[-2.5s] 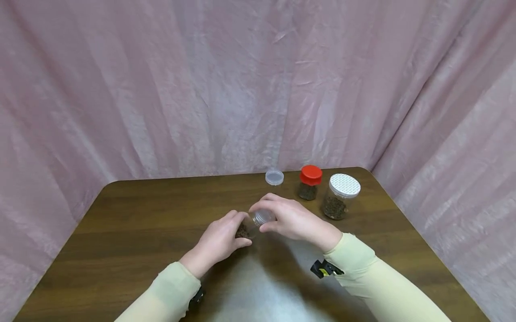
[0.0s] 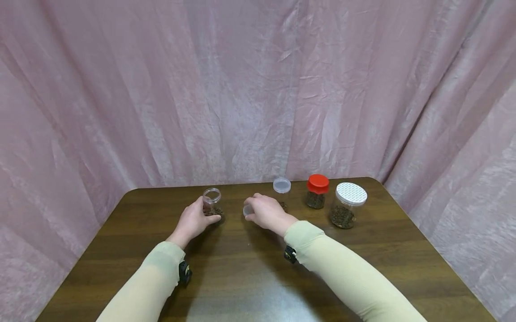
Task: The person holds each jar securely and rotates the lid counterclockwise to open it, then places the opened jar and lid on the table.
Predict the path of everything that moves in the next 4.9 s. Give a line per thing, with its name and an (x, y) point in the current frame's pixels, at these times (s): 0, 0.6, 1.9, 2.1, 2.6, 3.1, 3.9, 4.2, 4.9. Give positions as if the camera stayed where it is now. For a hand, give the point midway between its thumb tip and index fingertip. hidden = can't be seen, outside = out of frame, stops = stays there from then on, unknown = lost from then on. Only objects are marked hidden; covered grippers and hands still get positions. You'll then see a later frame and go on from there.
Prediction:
translucent round lid: (248, 210) (241, 212) (235, 213) stops
left hand: (214, 210) (211, 206) (210, 205) (209, 204) (201, 191) (212, 191) (239, 204) (244, 208) (248, 213)
right hand: (243, 211) (239, 213) (235, 215) (235, 214) (239, 213) (255, 206) (273, 198) stops

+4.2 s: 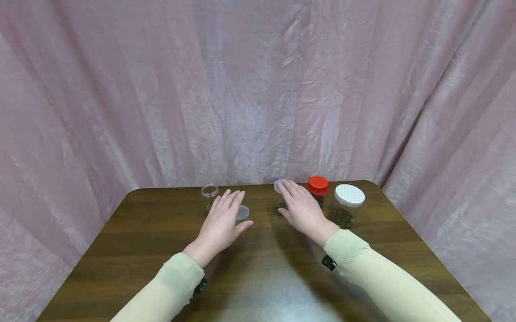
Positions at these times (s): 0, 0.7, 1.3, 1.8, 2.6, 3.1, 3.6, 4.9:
taller clear spice jar: (281, 201) (280, 201) (278, 204) (275, 209) (272, 217) (268, 222) (264, 227) (260, 233)
translucent round lid: (279, 185) (279, 186) (277, 188) (276, 193) (272, 201) (268, 205) (263, 210) (258, 217)
left hand: (246, 207) (250, 212) (249, 215) (250, 218) (253, 220) unknown
right hand: (277, 197) (277, 197) (276, 200) (275, 205) (271, 213) (268, 218) (264, 224) (261, 230)

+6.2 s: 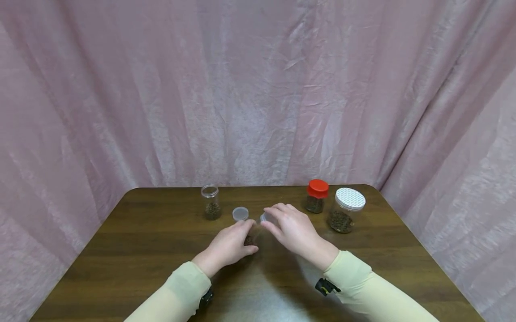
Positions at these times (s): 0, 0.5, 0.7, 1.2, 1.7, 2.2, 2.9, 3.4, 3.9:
translucent round lid: (265, 219) (271, 219) (271, 219) (271, 220) (275, 223) stops

